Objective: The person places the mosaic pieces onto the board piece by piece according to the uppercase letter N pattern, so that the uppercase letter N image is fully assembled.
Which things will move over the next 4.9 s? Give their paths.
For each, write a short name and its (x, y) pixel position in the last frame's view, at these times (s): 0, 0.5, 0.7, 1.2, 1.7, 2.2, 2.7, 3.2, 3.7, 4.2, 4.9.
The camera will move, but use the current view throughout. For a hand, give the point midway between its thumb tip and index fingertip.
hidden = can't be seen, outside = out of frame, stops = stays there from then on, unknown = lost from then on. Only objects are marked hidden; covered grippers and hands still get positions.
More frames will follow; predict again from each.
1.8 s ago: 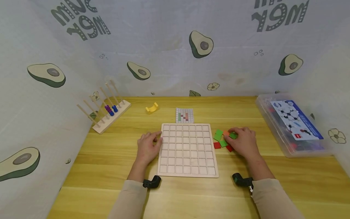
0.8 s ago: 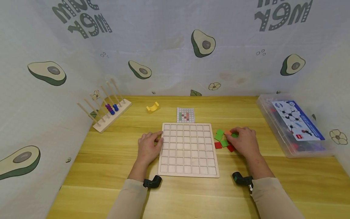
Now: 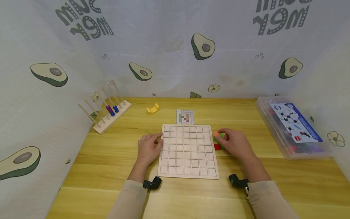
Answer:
orange square tile: (216, 134) (205, 138) (201, 140) (194, 142) stops
right hand: (224, 136) (212, 140) (208, 142) (201, 143) (200, 142) (200, 142) (200, 142) (209, 142) (230, 148) (246, 154) (248, 155)

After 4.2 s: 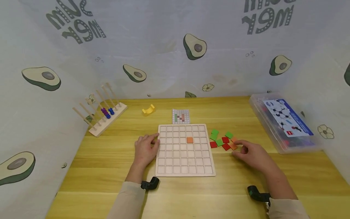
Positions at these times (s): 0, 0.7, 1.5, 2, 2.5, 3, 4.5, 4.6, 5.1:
orange square tile: (233, 146) (233, 146) (234, 146) (235, 146) (220, 145) (204, 146) (190, 146) stops
right hand: (240, 151) (243, 151) (243, 150) (245, 149) (229, 147) (214, 149) (198, 148) (198, 148) (205, 147)

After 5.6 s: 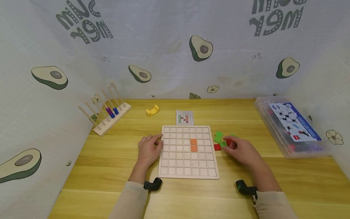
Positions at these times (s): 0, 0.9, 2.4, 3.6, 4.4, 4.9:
orange square tile: (239, 143) (240, 142) (234, 141) (202, 151) (194, 155) (194, 155)
right hand: (230, 145) (249, 145) (243, 144) (211, 153) (202, 157) (204, 156)

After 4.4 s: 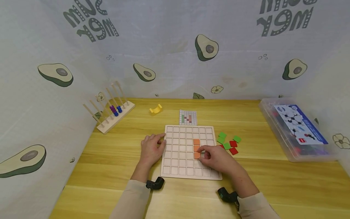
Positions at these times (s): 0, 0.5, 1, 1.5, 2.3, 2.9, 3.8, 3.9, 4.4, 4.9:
red square tile: (234, 151) (234, 151) (234, 151) (234, 151) (234, 150) (235, 150) (216, 155) (214, 156) (204, 160) (199, 163)
right hand: (205, 157) (207, 157) (226, 153) (240, 154) (243, 155) (244, 154) (224, 158) (223, 159) (213, 164) (207, 166)

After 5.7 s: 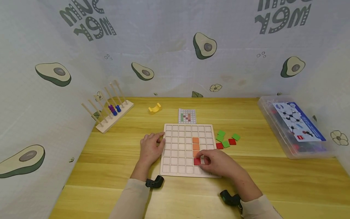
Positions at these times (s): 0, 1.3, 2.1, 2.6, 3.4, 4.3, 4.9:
red square tile: (232, 142) (232, 142) (232, 142) (232, 142) (231, 140) (212, 145) (202, 149)
right hand: (205, 164) (236, 144) (239, 143) (240, 144) (237, 144) (218, 149) (209, 153)

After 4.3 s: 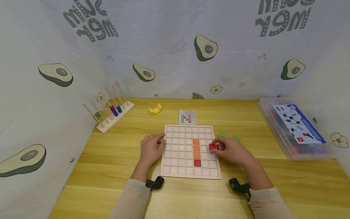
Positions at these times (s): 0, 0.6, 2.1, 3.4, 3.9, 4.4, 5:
red square tile: (212, 147) (203, 150) (190, 155) stops
red square tile: (220, 147) (220, 147) (220, 147) (220, 147) (220, 147) (221, 146) (208, 148)
right hand: (219, 150) (209, 154) (199, 156) (226, 150) (226, 149) (228, 149) (215, 152)

